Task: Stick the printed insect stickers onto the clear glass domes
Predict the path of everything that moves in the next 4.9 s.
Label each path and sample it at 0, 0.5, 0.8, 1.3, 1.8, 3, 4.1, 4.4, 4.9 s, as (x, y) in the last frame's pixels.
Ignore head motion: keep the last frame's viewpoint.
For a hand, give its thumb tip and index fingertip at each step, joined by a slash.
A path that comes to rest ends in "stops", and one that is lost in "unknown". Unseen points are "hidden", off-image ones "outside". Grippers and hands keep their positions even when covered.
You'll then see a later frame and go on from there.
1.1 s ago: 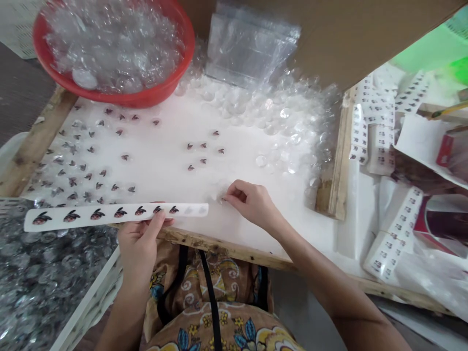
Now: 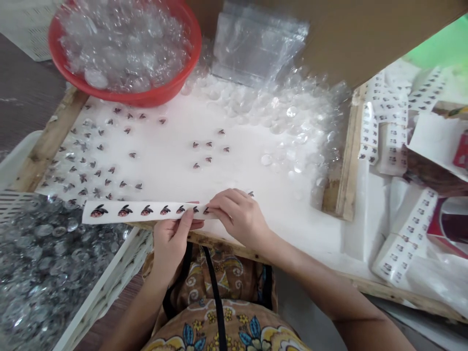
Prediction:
white strip of insect stickers: (154, 211) (151, 212) (150, 211) (142, 219) (144, 219) (165, 202) (180, 203) (172, 200) (179, 206)
insect sticker: (181, 210) (177, 209) (176, 209) (168, 220) (168, 218) (188, 206) (194, 207) (193, 205) (218, 178)
insect sticker: (165, 210) (161, 211) (160, 211) (150, 220) (152, 219) (175, 204) (181, 203) (181, 201) (171, 202)
insect sticker: (147, 210) (141, 212) (142, 213) (130, 219) (131, 218) (159, 201) (166, 196) (166, 198) (156, 197)
insect sticker: (125, 210) (120, 215) (119, 214) (107, 218) (107, 218) (141, 198) (149, 190) (149, 194) (138, 192)
left hand: (193, 210)/(198, 210) (190, 208)/(198, 208) (191, 209)/(198, 211) (179, 222)/(185, 225) (180, 220)/(186, 221) (187, 206)/(202, 211) (191, 209)/(203, 209) (184, 209)/(202, 223) (175, 208)/(195, 210)
right hand: (212, 207)/(208, 210) (211, 207)/(205, 207) (209, 210)/(206, 214) (220, 195)/(223, 197) (217, 196)/(214, 196) (208, 214)/(202, 216) (218, 197)/(213, 192) (203, 205)/(197, 207) (223, 181)/(226, 184)

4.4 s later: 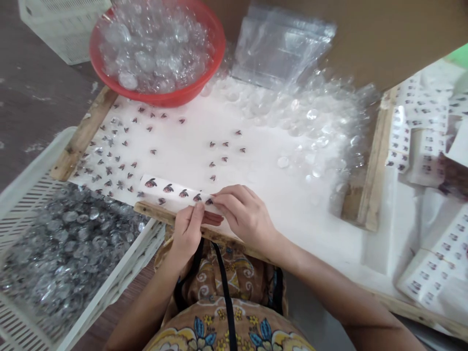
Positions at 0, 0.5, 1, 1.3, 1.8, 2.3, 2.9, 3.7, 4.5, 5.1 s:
white strip of insect stickers: (189, 195) (195, 201) (198, 203) (199, 204) (190, 194) (189, 196) (205, 202) (209, 201) (207, 199) (212, 201)
insect sticker: (209, 201) (234, 176) (230, 178) (233, 181) (242, 179) stops
insect sticker: (197, 197) (188, 198) (192, 199) (194, 200) (201, 200) (204, 200) (258, 172) hidden (248, 188) (248, 188)
insect sticker: (184, 193) (174, 191) (178, 193) (180, 194) (189, 194) (193, 197) (193, 195) (200, 195) (259, 161) (253, 176)
insect sticker: (168, 188) (158, 186) (163, 186) (165, 186) (175, 187) (176, 194) (177, 188) (184, 186) (185, 183) (189, 183)
left hand: (200, 205)/(216, 219) (192, 203)/(209, 207) unknown
right hand: (219, 202)/(213, 204) (239, 179)/(242, 183) (238, 177)/(236, 179) (241, 179)/(236, 176) (207, 198)/(205, 201) (215, 201)/(209, 203) (261, 170)/(266, 173) (234, 186)/(233, 180) (263, 163)/(266, 165) (257, 175)/(258, 167)

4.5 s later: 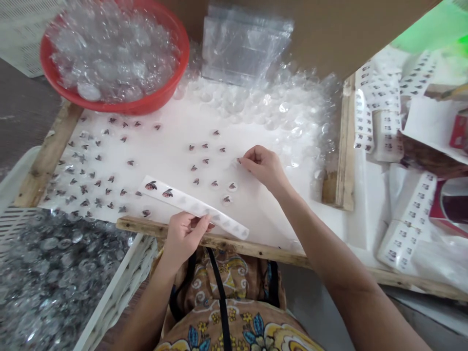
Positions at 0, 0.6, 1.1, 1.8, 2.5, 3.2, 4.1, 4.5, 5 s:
white strip of insect stickers: (193, 206) (198, 207) (172, 194) (199, 209) (197, 214) (163, 274) (193, 199) (195, 199) (171, 198)
insect sticker: (240, 161) (236, 176) (236, 177) hidden hidden hidden hidden hidden hidden
insect sticker: (167, 193) (172, 192) (173, 193) (221, 165) (220, 169) hidden hidden hidden hidden
left hand: (211, 217)/(213, 225) (212, 218)/(214, 225) (214, 221)/(211, 234) (212, 220)/(214, 227) (211, 225)/(212, 234) (158, 237)/(173, 244) (219, 202)/(215, 205) (216, 201)/(212, 203) (193, 197)/(189, 189)
right hand: (245, 162)/(248, 163) (240, 175)/(241, 166) (180, 190)/(178, 197) (224, 164)/(226, 164) (207, 176)/(220, 145) (185, 156)/(181, 140) (275, 177)/(290, 149) (264, 153)/(284, 134) (247, 156)/(239, 149)

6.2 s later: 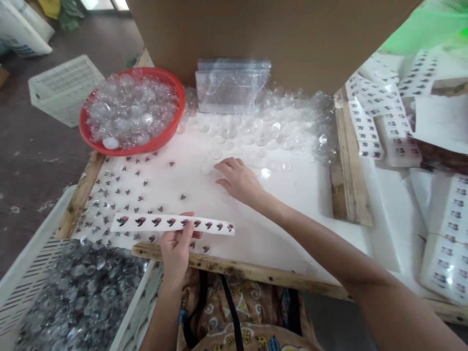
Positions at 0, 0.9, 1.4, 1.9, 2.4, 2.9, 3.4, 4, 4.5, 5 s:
white strip of insect stickers: (174, 223) (179, 221) (176, 222) (178, 221) (179, 221) (180, 220) (181, 219) (158, 232) (144, 236) (146, 233)
left hand: (191, 223)/(192, 215) (193, 221)/(195, 215) (192, 221)/(194, 215) (194, 220)/(195, 215) (194, 221)/(195, 215) (194, 220)/(195, 214) (192, 220)/(193, 214) (186, 221)/(184, 217) (174, 227)/(173, 226) (174, 228)/(175, 225)
right hand: (223, 178)/(218, 173) (209, 171)/(206, 173) (202, 165)/(195, 161) (205, 177)/(195, 170) (207, 167)/(201, 167) (193, 186)/(186, 185) (184, 177)/(182, 173) (213, 207)/(212, 206) (190, 178)/(192, 179) (186, 183)/(183, 185)

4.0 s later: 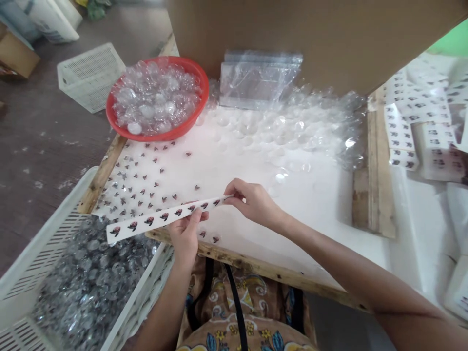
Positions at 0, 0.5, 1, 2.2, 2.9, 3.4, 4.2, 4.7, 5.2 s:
white strip of insect stickers: (172, 215) (158, 218) (160, 216) (163, 214) (163, 214) (157, 212) stops
left hand: (199, 208)/(196, 205) (187, 213)/(186, 212) (187, 214)/(188, 211) (189, 214)/(193, 215) (189, 214)/(193, 217) (184, 207)/(188, 208) (185, 208)/(188, 208) (186, 207)/(189, 208) (181, 204)/(191, 209)
right hand: (226, 199)/(226, 197) (206, 168)/(208, 169) (200, 173)/(197, 175) (199, 178)/(199, 179) (198, 178)/(195, 177) (200, 201)/(199, 200) (227, 170)/(228, 171) (216, 177)/(209, 171) (194, 197)/(195, 204)

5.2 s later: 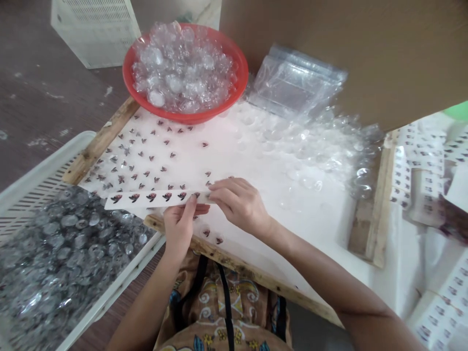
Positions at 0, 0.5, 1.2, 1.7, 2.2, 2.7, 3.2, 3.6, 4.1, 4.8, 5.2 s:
white strip of insect stickers: (167, 197) (175, 198) (171, 194) (180, 194) (182, 195) (172, 190) (197, 201) (199, 202) (200, 200) (193, 198) (206, 207)
left hand: (195, 196)/(203, 204) (197, 197)/(204, 206) (200, 197)/(200, 188) (194, 196)/(204, 196) (196, 196)/(204, 192) (197, 198)/(201, 186) (196, 198)/(203, 195) (198, 199)/(204, 197) (200, 198)/(203, 190) (197, 200)/(206, 193) (195, 200)/(207, 195)
right hand: (215, 193)/(213, 200) (241, 154)/(244, 155) (220, 176)/(217, 169) (254, 167)/(257, 170) (257, 173)/(258, 173) (211, 194)/(205, 190) (250, 180)/(253, 182) (255, 187)/(258, 188) (253, 181)/(250, 181) (215, 205)/(212, 210) (257, 196)/(260, 199)

